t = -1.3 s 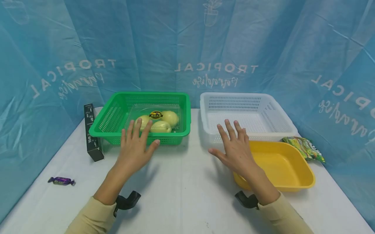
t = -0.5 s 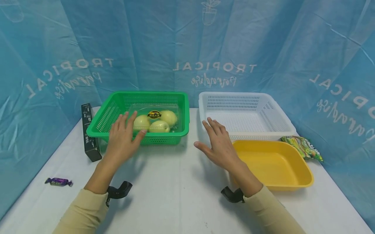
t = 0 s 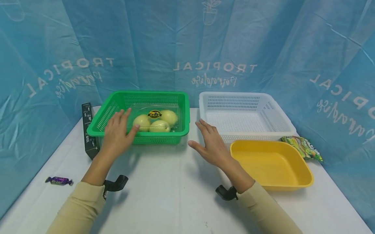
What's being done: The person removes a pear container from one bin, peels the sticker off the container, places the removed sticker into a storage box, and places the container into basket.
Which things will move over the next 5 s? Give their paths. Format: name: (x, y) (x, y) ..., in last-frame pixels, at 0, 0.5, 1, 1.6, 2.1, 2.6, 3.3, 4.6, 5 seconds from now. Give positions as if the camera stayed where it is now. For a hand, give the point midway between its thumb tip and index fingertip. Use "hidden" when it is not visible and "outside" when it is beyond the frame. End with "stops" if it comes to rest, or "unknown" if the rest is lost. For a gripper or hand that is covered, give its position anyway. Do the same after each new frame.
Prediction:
right hand: (189, 132) (183, 128) (180, 126) (180, 125) stops

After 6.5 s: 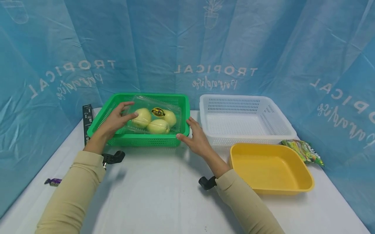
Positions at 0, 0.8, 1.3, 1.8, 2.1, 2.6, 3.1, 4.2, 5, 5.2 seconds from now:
clear plastic container of pears: (155, 117) (156, 116) (155, 116) (153, 116) (147, 111) (143, 106) (141, 108) (138, 147) (145, 177) (147, 178)
black and gold sticker: (158, 112) (159, 111) (159, 112) (155, 111) (150, 103) (144, 98) (142, 100) (140, 137) (146, 167) (148, 169)
left hand: (132, 108) (135, 106) (133, 107) (127, 106) (119, 101) (109, 97) (103, 101) (94, 142) (103, 172) (107, 173)

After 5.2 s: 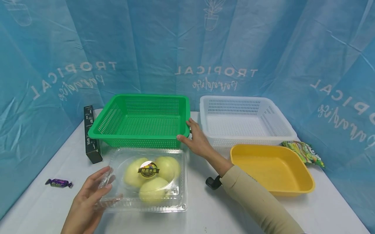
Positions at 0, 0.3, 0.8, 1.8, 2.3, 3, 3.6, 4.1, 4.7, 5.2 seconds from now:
clear plastic container of pears: (146, 179) (151, 181) (156, 178) (168, 177) (174, 177) stops
black and gold sticker: (148, 170) (153, 172) (156, 170) (168, 169) (174, 168) stops
left hand: (107, 173) (114, 174) (120, 173) unknown

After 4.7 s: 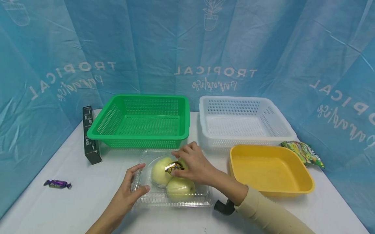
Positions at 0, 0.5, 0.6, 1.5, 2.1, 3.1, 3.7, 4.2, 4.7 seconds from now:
black and gold sticker: (174, 168) (174, 168) (174, 168) (175, 170) (175, 169) (175, 170) (174, 170) (175, 167) (185, 160)
right hand: (168, 164) (168, 166) (168, 166) (168, 169) (169, 170) (170, 171) (173, 170) (174, 168) (184, 163)

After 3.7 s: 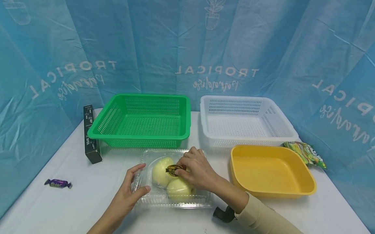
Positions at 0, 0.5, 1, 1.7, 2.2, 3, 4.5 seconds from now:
black and gold sticker: (175, 170) (176, 167) (185, 161) (214, 153) (236, 152) (259, 159) (258, 170)
right hand: (173, 170) (175, 168) (184, 164) (212, 157) (232, 156) (256, 162) (255, 172)

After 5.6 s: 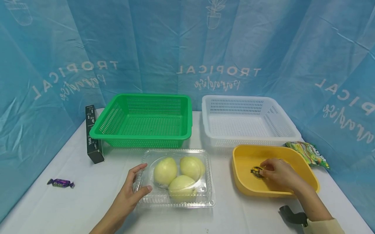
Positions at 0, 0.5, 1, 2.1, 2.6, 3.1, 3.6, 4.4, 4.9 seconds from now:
right hand: (255, 169) (255, 165) (259, 157) (278, 133) (279, 128) stops

